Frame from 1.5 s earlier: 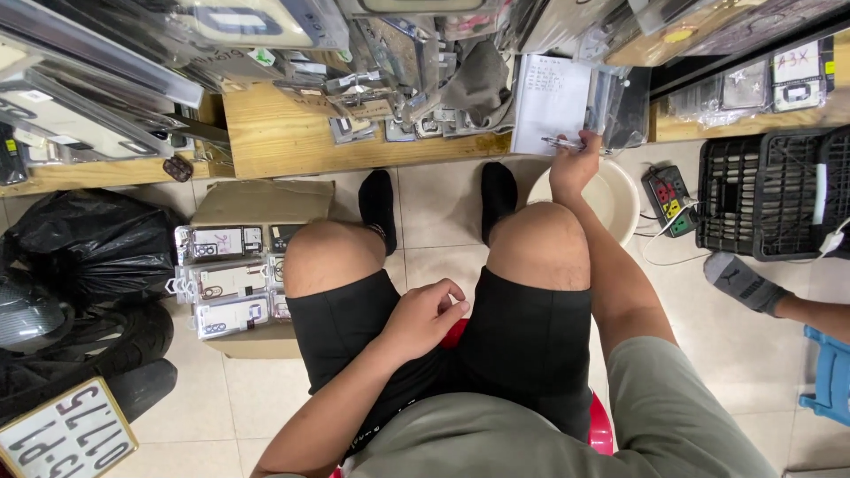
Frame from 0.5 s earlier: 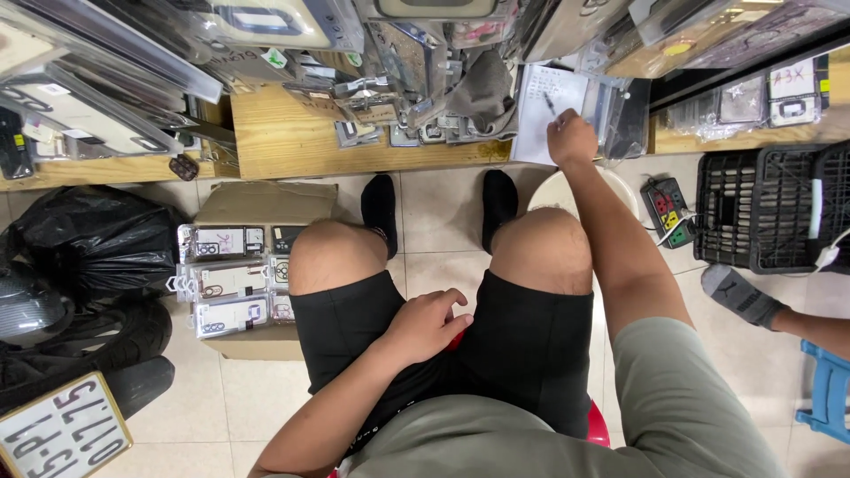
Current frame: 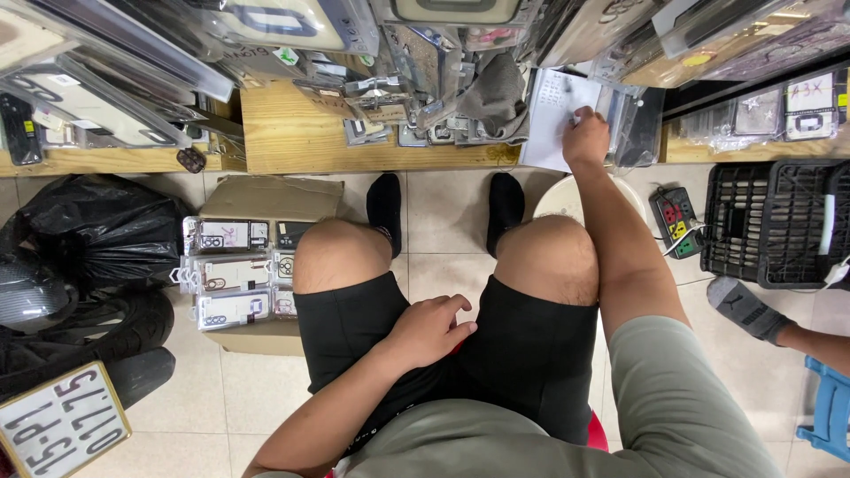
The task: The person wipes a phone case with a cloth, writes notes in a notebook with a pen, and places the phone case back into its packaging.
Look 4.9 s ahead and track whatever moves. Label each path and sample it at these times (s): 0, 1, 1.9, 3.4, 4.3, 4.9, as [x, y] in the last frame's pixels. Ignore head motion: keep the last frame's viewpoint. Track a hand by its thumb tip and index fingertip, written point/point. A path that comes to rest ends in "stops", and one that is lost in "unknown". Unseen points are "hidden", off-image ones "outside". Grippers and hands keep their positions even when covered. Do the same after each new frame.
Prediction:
cream phone case in clear packaging: [364, 125] [364, 125] hidden [338, 148] [390, 194] [477, 147]
left hand: [470, 326]/[467, 312] [409, 274]/[414, 273] [381, 160]/[379, 127] [352, 194]/[325, 148] [444, 240]/[349, 187] [406, 177]/[406, 181]
right hand: [572, 125]/[576, 117] [555, 201]/[525, 212] [541, 227]/[553, 218] [547, 225]/[554, 215] [457, 208]/[447, 184] [526, 158]/[514, 143]

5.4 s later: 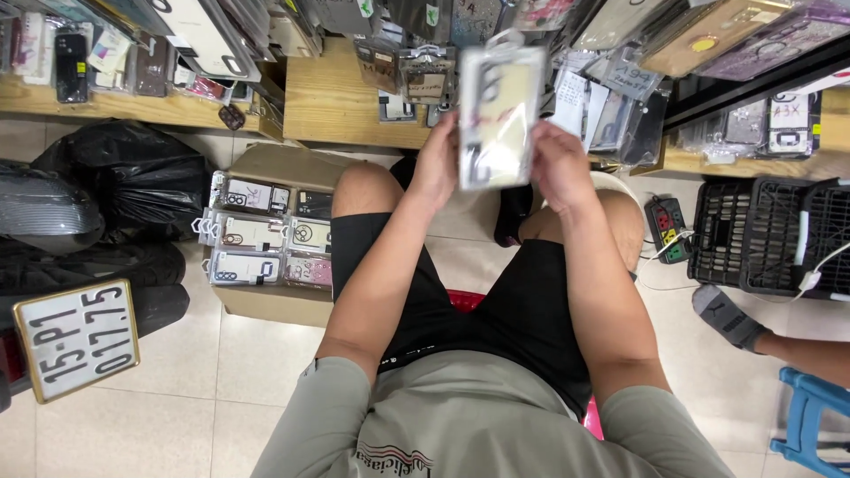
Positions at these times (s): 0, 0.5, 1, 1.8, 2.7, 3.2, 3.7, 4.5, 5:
cream phone case in clear packaging: [499, 117] [452, 144] [448, 144] [438, 154] [457, 177] [435, 154] [464, 176] [446, 137] [440, 133]
grey cloth: [526, 79] [526, 79] [540, 86] [535, 144] [525, 191] [520, 160] [500, 129] [463, 179] [503, 168]
left hand: [452, 115]/[466, 111] [422, 118]/[468, 99] [413, 122]/[466, 99] [386, 120]/[464, 107] [429, 130]/[491, 136] [389, 123]/[460, 109] [438, 139]/[487, 135] [389, 95]/[461, 86] [423, 131]/[438, 95]
right hand: [537, 134]/[525, 133] [552, 88]/[548, 101] [563, 92]/[566, 96] [576, 140]/[571, 124] [525, 169]/[534, 161] [552, 135]/[547, 137] [480, 176]/[509, 115] [447, 242]/[428, 202] [538, 143]/[519, 151]

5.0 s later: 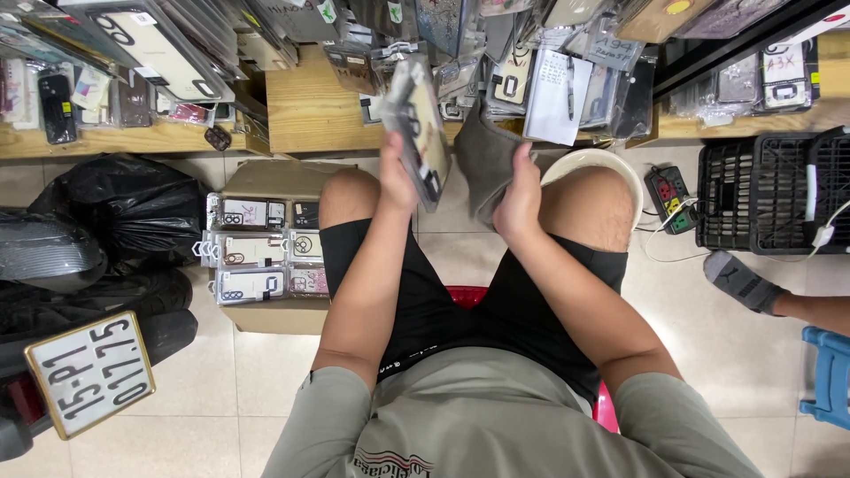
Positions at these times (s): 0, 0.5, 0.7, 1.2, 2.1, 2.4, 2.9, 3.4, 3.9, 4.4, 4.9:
cream phone case in clear packaging: [418, 133] [440, 160] [455, 170] [444, 143] [423, 141] [392, 152] [443, 173] [441, 184] [424, 167] [419, 149] [437, 179]
grey cloth: [487, 159] [460, 142] [475, 124] [461, 167] [463, 156] [460, 203] [506, 162] [454, 149] [448, 209] [507, 209] [478, 247]
left hand: [400, 133]/[412, 94] [424, 137]/[453, 101] [426, 147]/[459, 118] [437, 158]/[435, 96] [383, 141]/[409, 109] [333, 149]/[385, 98] [398, 168]/[436, 125] [388, 154]/[422, 132] [368, 145]/[433, 119] [388, 153]/[386, 120] [454, 257]/[450, 182]
right hand: [518, 131]/[502, 140] [448, 175]/[442, 121] [471, 147]/[477, 97] [466, 175]/[445, 186] [436, 211]/[431, 163] [466, 239]/[447, 211] [523, 179]/[498, 143] [424, 209]/[411, 158] [449, 278]/[410, 227] [539, 198]/[527, 183] [488, 273]/[479, 203]

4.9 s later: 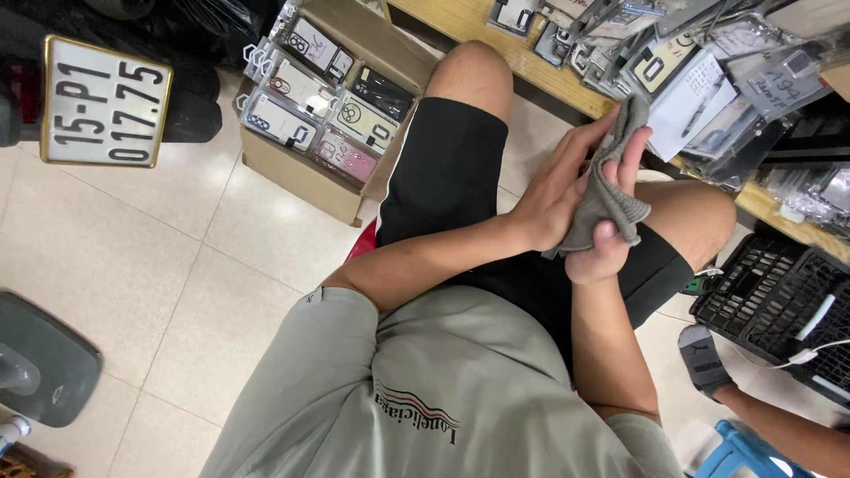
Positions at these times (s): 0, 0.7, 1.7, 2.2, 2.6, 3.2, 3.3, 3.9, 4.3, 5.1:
cream phone case in clear packaging: [581, 104] [624, 184] [586, 120] [564, 129] [606, 119] [569, 120] [576, 119] [607, 171] [602, 163] [593, 123]
grey cloth: [608, 186] [670, 147] [618, 197] [609, 159] [602, 174] [624, 174] [623, 186] [633, 197] [616, 188] [599, 165]
left hand: [586, 181]/[618, 107] [590, 243]/[635, 142] [523, 159]/[579, 39] [523, 194]/[566, 73] [561, 195]/[606, 66] [537, 198]/[567, 62] [545, 196]/[579, 62] [563, 248]/[608, 120] [556, 247]/[602, 116] [525, 136]/[616, 82]
right hand: [599, 216]/[643, 142] [669, 178]/[650, 140] [604, 238]/[652, 177] [553, 205]/[604, 135] [600, 181]/[631, 129] [659, 179]/[655, 140] [638, 222]/[665, 156] [595, 199]/[613, 147] [599, 180]/[585, 165] [526, 250]/[530, 180]

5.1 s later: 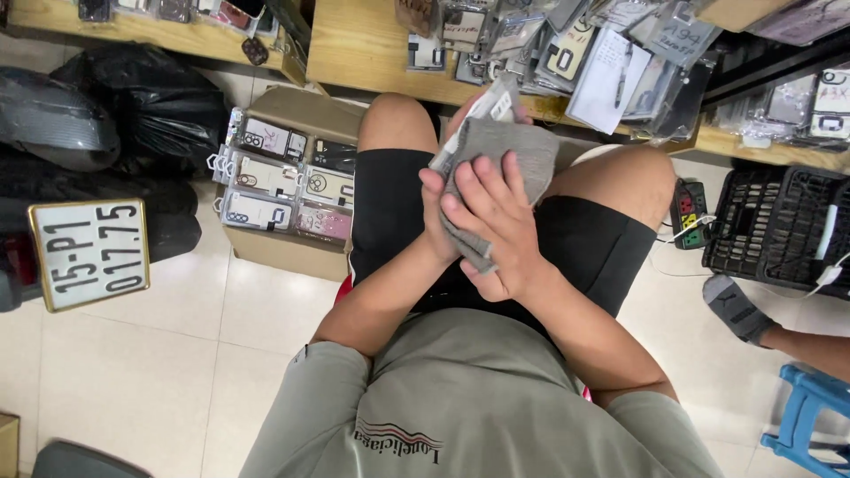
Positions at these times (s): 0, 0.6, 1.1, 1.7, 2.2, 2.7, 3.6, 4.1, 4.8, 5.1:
cream phone case in clear packaging: [475, 139] [493, 180] [503, 143] [526, 204] [475, 195] [471, 203] [485, 153] [467, 151] [452, 124] [462, 125]
grey cloth: [502, 170] [562, 145] [523, 237] [566, 169] [598, 162] [520, 177] [609, 163] [530, 194] [542, 235] [558, 202]
left hand: [422, 168]/[483, 100] [424, 160]/[506, 110] [490, 206]/[493, 98] [491, 280]/[532, 158] [413, 120]/[474, 113] [451, 117]/[513, 141] [425, 87]/[459, 80] [399, 80]/[449, 75] [363, 80]/[417, 49] [417, 110]/[479, 69]
right hand: [468, 262]/[448, 201] [566, 142]/[546, 92] [543, 260]/[515, 202] [578, 173]/[573, 110] [655, 160]/[626, 147] [514, 250]/[489, 197] [665, 176]/[619, 107] [533, 214]/[507, 165] [569, 237]/[530, 199] [609, 184]/[570, 158]

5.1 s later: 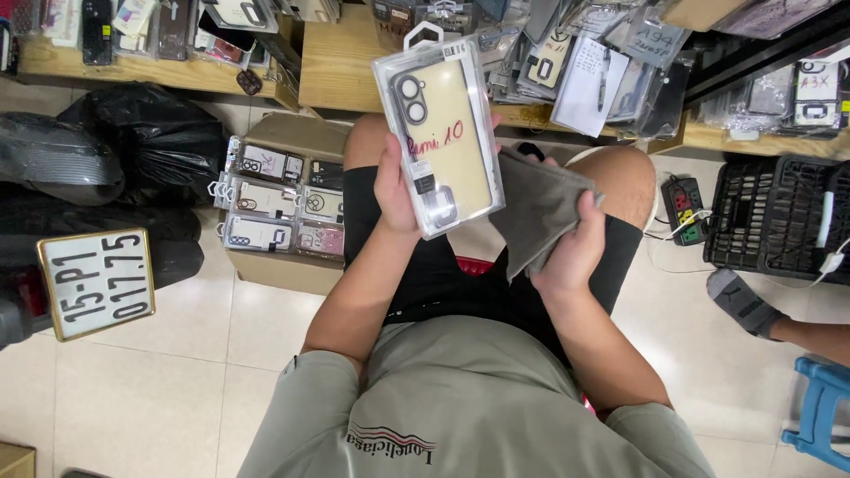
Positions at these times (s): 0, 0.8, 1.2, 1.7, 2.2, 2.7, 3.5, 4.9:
cream phone case in clear packaging: [438, 138] [479, 182] [484, 189] [457, 135] [465, 160] [475, 188] [474, 157] [465, 157]
grey cloth: [538, 206] [561, 140] [507, 168] [469, 228] [551, 167] [501, 183] [532, 206] [483, 230]
left hand: [394, 127]/[450, 85] [451, 181]/[484, 139] [460, 183]/[485, 147] [419, 130]/[482, 112] [437, 161]/[452, 108] [451, 189]/[464, 142] [495, 164]/[444, 90] [459, 120]/[449, 106]
right hand: [585, 185]/[547, 163] [558, 161]/[570, 139] [470, 233]/[469, 157] [441, 292]/[420, 247] [570, 201]/[586, 197] [479, 276]/[461, 191] [561, 224]/[568, 209] [471, 239]/[464, 216]

